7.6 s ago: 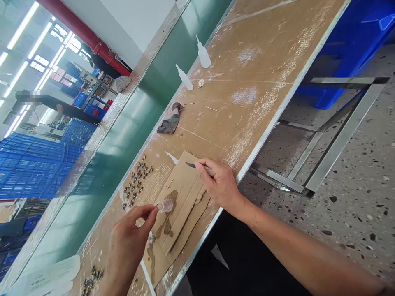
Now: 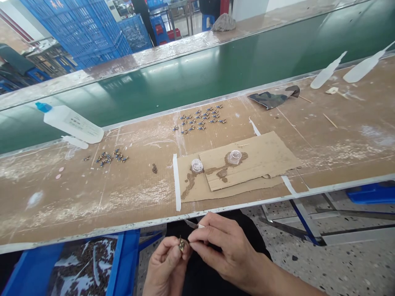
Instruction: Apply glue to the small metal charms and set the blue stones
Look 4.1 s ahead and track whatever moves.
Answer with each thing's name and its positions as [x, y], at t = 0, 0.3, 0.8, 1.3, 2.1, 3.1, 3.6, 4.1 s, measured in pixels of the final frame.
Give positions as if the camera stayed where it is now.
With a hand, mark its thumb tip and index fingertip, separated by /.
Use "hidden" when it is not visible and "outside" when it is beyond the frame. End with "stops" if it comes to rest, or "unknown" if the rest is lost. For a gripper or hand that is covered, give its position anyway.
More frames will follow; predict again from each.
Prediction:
small knife with pale handle: [199, 227] [199, 224] [198, 229] [197, 220] [166, 216] [163, 212] [165, 218] [166, 219]
small metal charm: [182, 244] [181, 244] [185, 247] [175, 242] [146, 217] [143, 220] stops
left hand: [181, 248]/[177, 246] [178, 252]/[171, 248] [185, 259]/[180, 255] [175, 253]/[169, 251] [144, 228]/[142, 226] [144, 233]/[141, 227] stops
right hand: [195, 244]/[191, 243] [195, 241]/[191, 240] [195, 246]/[191, 244] [195, 238]/[187, 234] [143, 221]/[151, 223] [140, 217]/[150, 225] [138, 222]/[147, 229] [139, 220]/[147, 230]

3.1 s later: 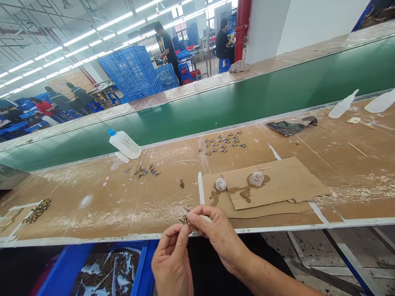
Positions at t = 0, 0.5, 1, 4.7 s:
small knife with pale handle: [201, 216] [203, 221] [203, 223] [334, 191]
left hand: [187, 230]/[180, 228] [185, 232]/[178, 231] [183, 231]/[178, 231] [187, 201]/[189, 207]
right hand: [186, 215]/[189, 226] [185, 219]/[187, 229] [185, 218]/[186, 231] [323, 184]/[319, 177]

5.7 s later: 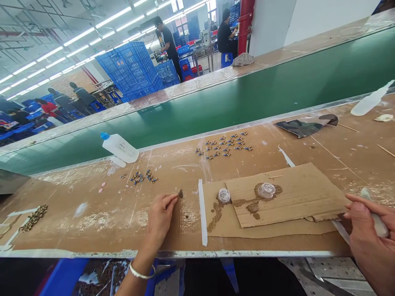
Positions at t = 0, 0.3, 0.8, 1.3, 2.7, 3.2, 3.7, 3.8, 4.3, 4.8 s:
small knife with pale handle: [374, 215] [372, 213] [373, 214] [373, 213] hidden hidden [374, 215] [377, 214] [391, 210] [392, 211]
small metal charm: hidden hidden hidden hidden hidden [124, 180] [176, 209] [190, 211] [218, 203] [264, 190]
left hand: [175, 198]/[179, 198] [177, 193]/[181, 195] [177, 197]/[181, 196] [185, 202]/[186, 202] [124, 184]/[122, 182] [124, 175]/[121, 171] [177, 216]/[172, 209] [191, 217]/[185, 208] [223, 210]/[210, 199] [271, 196]/[258, 186]

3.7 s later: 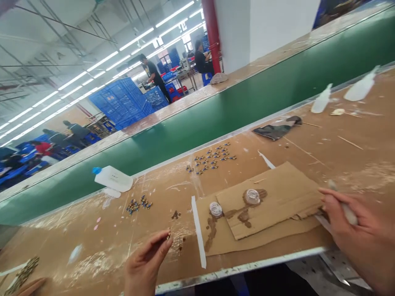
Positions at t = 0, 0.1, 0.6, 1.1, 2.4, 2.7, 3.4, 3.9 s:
small knife with pale handle: [344, 207] [345, 205] [353, 200] [356, 200] [345, 184] [345, 185] [346, 183] [354, 199]
small metal charm: [169, 234] [182, 234] [207, 221] [244, 200] [269, 186] [268, 187] [269, 187] [194, 223]
left hand: [171, 241]/[167, 234] [183, 240]/[178, 232] [211, 227]/[200, 217] [249, 205]/[240, 196] [272, 187]/[265, 191] [273, 188]/[264, 191] [274, 188]/[265, 192] [196, 231]/[185, 231]
right hand: [325, 198]/[321, 189] [328, 197]/[321, 189] [339, 196]/[329, 188] [341, 193]/[333, 184] [345, 191]/[330, 184] [345, 191]/[330, 184] [345, 190]/[332, 184] [341, 195]/[332, 185]

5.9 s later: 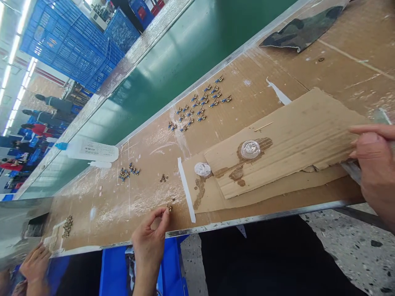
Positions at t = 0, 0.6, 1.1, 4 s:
small metal charm: [169, 208] [171, 206] [171, 206] [125, 188]
left hand: [168, 210]/[167, 211] [170, 208]/[169, 209] [170, 207]/[169, 209] [119, 195]/[124, 187]

